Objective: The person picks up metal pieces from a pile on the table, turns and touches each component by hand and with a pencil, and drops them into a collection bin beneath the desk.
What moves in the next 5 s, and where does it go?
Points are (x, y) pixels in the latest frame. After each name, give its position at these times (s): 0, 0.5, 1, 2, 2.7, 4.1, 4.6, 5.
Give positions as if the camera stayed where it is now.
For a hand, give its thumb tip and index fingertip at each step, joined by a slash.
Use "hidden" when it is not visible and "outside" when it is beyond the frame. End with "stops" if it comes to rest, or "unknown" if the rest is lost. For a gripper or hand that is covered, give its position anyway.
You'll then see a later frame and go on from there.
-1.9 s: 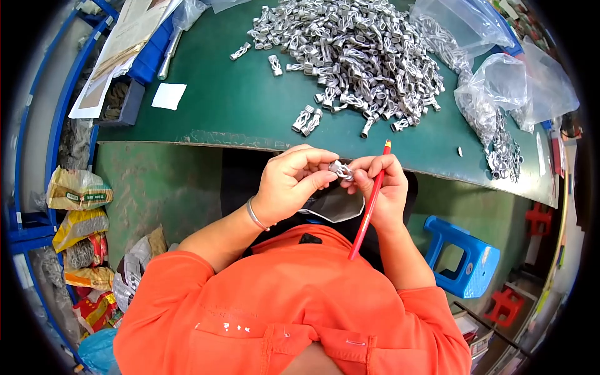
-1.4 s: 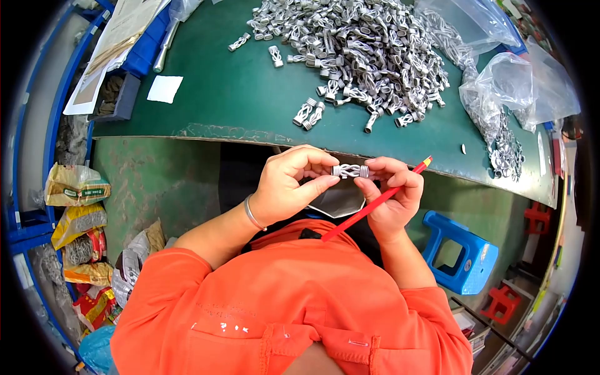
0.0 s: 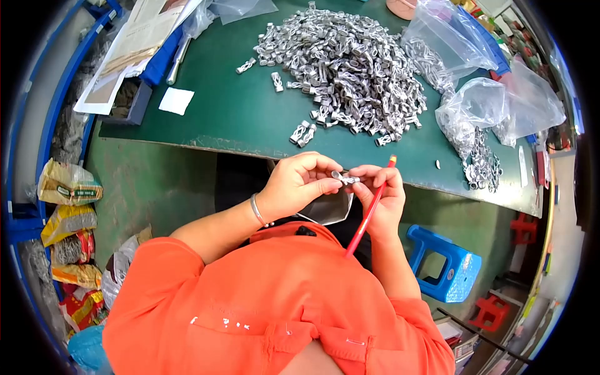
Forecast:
red pencil: (371, 206) (335, 173) (344, 176) (358, 156) (365, 172) (360, 163) (368, 182) (365, 185)
silver metal piece: (307, 135) (307, 135) (321, 148) hidden hidden hidden hidden hidden
silver metal piece: (299, 131) (299, 131) (299, 131) (306, 117) (317, 125) stops
silver metal piece: hidden hidden hidden hidden (337, 121) (333, 138) (340, 154) (338, 156)
left hand: (334, 183)/(340, 170) (294, 179)/(298, 170) (303, 158)/(305, 149) (306, 136)/(307, 124) (321, 145)/(325, 137) (318, 154)/(319, 140) (326, 163)/(331, 149) (324, 167)/(325, 153)
right hand: (356, 184)/(374, 182) (325, 157)/(338, 155) (331, 152)/(347, 157) (354, 139)/(363, 139) (346, 148)/(363, 149) (348, 137)/(364, 141) (346, 157)/(359, 157) (345, 166)/(366, 163)

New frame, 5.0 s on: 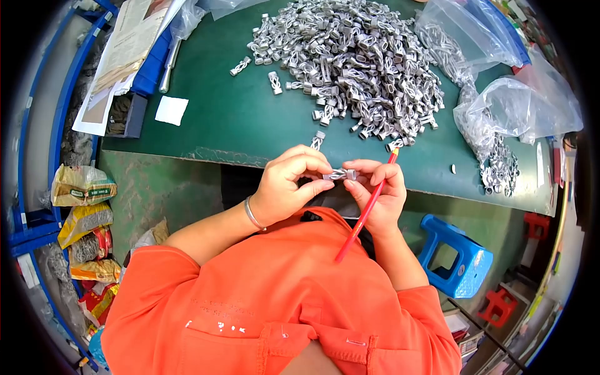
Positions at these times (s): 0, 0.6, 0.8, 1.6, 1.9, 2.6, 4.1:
red pencil: (369, 205) (384, 211) (384, 208) (384, 208) (382, 206) (386, 188) (370, 181)
silver metal piece: (340, 174) (352, 186) (352, 185) (352, 183) (353, 178) (335, 157) hidden
left hand: (326, 184)/(327, 170) (310, 150)/(308, 142) (306, 149)/(305, 143) (310, 154)/(309, 145) (316, 159)/(316, 143) (331, 165)/(327, 156) (313, 153)/(311, 144)
right hand: (349, 183)/(372, 180) (362, 188)/(383, 183) (361, 186)/(383, 183) (362, 184)/(382, 182) (362, 182)/(382, 180) (355, 159)/(356, 163) (349, 151)/(355, 143)

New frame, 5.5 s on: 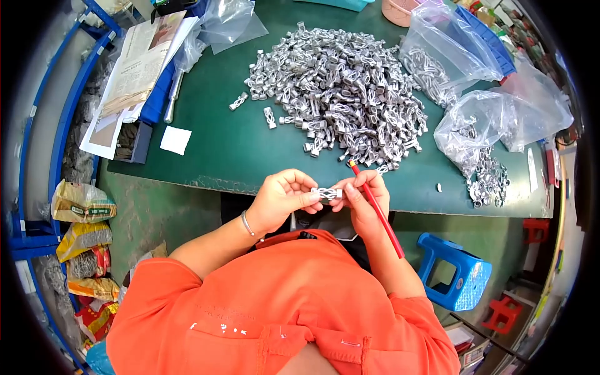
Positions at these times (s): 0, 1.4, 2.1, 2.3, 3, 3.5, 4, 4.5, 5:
red pencil: (378, 209) (366, 205) (364, 196) (365, 209) (381, 222) (376, 235) (362, 204) (374, 216) (372, 226)
silver metal piece: hidden hidden (345, 165) (337, 175) (340, 198) (336, 212) hidden hidden hidden
silver metal piece: hidden hidden hidden hidden (342, 170) (342, 170) (341, 174) (330, 197) (330, 211)
left hand: (314, 194)/(313, 188) (311, 112)/(300, 82) (318, 181)/(313, 157) (327, 191)/(324, 169) (327, 204)/(329, 191) (321, 218)/(324, 206) (317, 202)/(317, 187) (321, 205)/(322, 190) (317, 218)/(321, 208)
right hand: (348, 185)/(355, 183) (355, 178)/(357, 180) (351, 167)/(359, 171) (343, 183)/(359, 181) (348, 204)/(374, 192) (339, 217)/(361, 211) (346, 180)/(359, 181) (346, 194)/(359, 191) (340, 219)/(357, 209)

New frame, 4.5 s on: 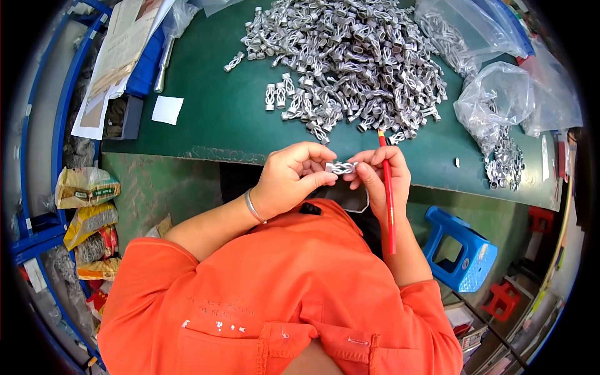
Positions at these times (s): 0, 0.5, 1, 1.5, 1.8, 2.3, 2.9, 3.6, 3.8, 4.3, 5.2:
red pencil: (389, 191) (386, 202) (354, 171) (384, 189) (389, 202) (346, 141) (389, 184) (387, 189) (396, 199) (370, 168) (395, 202)
silver metal piece: (340, 168) (340, 184) hidden hidden hidden hidden hidden hidden hidden hidden hidden
silver metal piece: (320, 133) (320, 133) (320, 145) (333, 171) (338, 179) hidden hidden hidden hidden hidden hidden
silver metal piece: hidden hidden hidden hidden hidden (326, 116) (345, 148) (345, 162) (350, 166) hidden hidden
silver metal piece: hidden hidden hidden hidden hidden hidden (346, 127) (346, 127) (346, 127) (348, 131) (346, 172)
left hand: (329, 176)/(331, 159) (324, 191)/(329, 180) (308, 163)/(305, 149) (319, 179)/(319, 161) (324, 187)/(324, 174) (302, 118)/(301, 99) (331, 155)/(331, 141) (336, 171)/(336, 152) (335, 173)/(334, 154) (324, 184)/(325, 173) (330, 185)/(333, 168)
right hand: (359, 165)/(373, 161) (351, 192)/(370, 182) (331, 149)/(348, 150) (346, 170)/(365, 163) (352, 188)/(380, 178) (330, 123)/(339, 115) (358, 159)/(381, 156) (354, 166)/(377, 161) (357, 179)/(388, 170) (358, 140)/(368, 143) (357, 183)/(384, 179)

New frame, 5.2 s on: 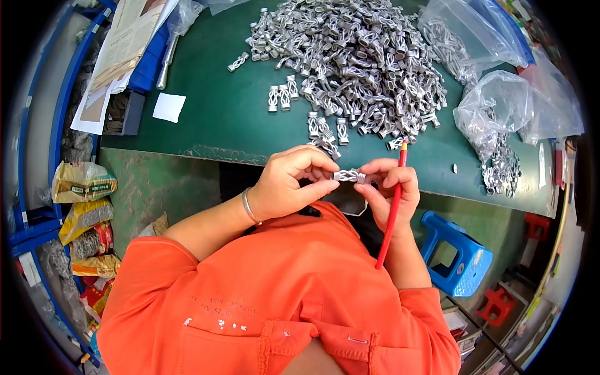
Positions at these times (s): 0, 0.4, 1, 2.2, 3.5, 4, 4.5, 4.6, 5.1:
red pencil: (394, 205) (366, 175) (397, 192) (391, 204) (420, 19) (357, 171) (385, 188) (389, 190) (397, 202)
silver metal piece: (342, 131) (342, 131) (344, 164) (346, 169) hidden hidden hidden hidden hidden
silver metal piece: (330, 148) (330, 148) (330, 148) (330, 148) (330, 148) (332, 148) (338, 161) (337, 164) (351, 175)
left hand: (331, 187)/(334, 171) (327, 193)/(329, 180) (326, 169)/(330, 151) (330, 176)/(332, 162) (292, 132)/(289, 132) (310, 139)/(310, 134) (323, 162)/(324, 152) (324, 165)/(324, 152) (333, 188)/(337, 183)
right hand: (357, 186)/(384, 183) (352, 149)/(360, 150) (364, 165)/(375, 165) (349, 181)/(386, 172) outside (341, 157)/(354, 149) (362, 153)/(377, 154) (360, 159)/(374, 159) (361, 183)/(387, 174)

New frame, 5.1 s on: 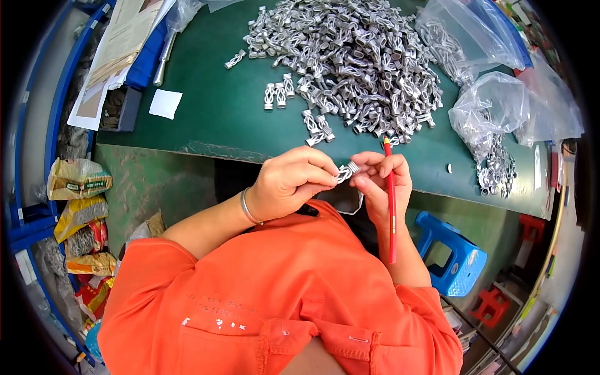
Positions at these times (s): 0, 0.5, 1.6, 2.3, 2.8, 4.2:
red pencil: (391, 201) (372, 209) (349, 165) (370, 193) (364, 189) (358, 189)
silver metal piece: (346, 172) (338, 188) hidden hidden hidden hidden
silver metal piece: (316, 139) (316, 139) (326, 137) (335, 169) hidden hidden
left hand: (327, 186)/(332, 180) (323, 190)/(320, 184) (316, 154)/(313, 132) (328, 175)/(327, 159) (316, 180)/(316, 161) (311, 133)/(312, 122)
right hand: (355, 181)/(382, 172) (341, 197)/(361, 188) (336, 145)/(352, 145) (346, 172)/(365, 168) (344, 170)/(362, 169) (341, 173)/(359, 171)

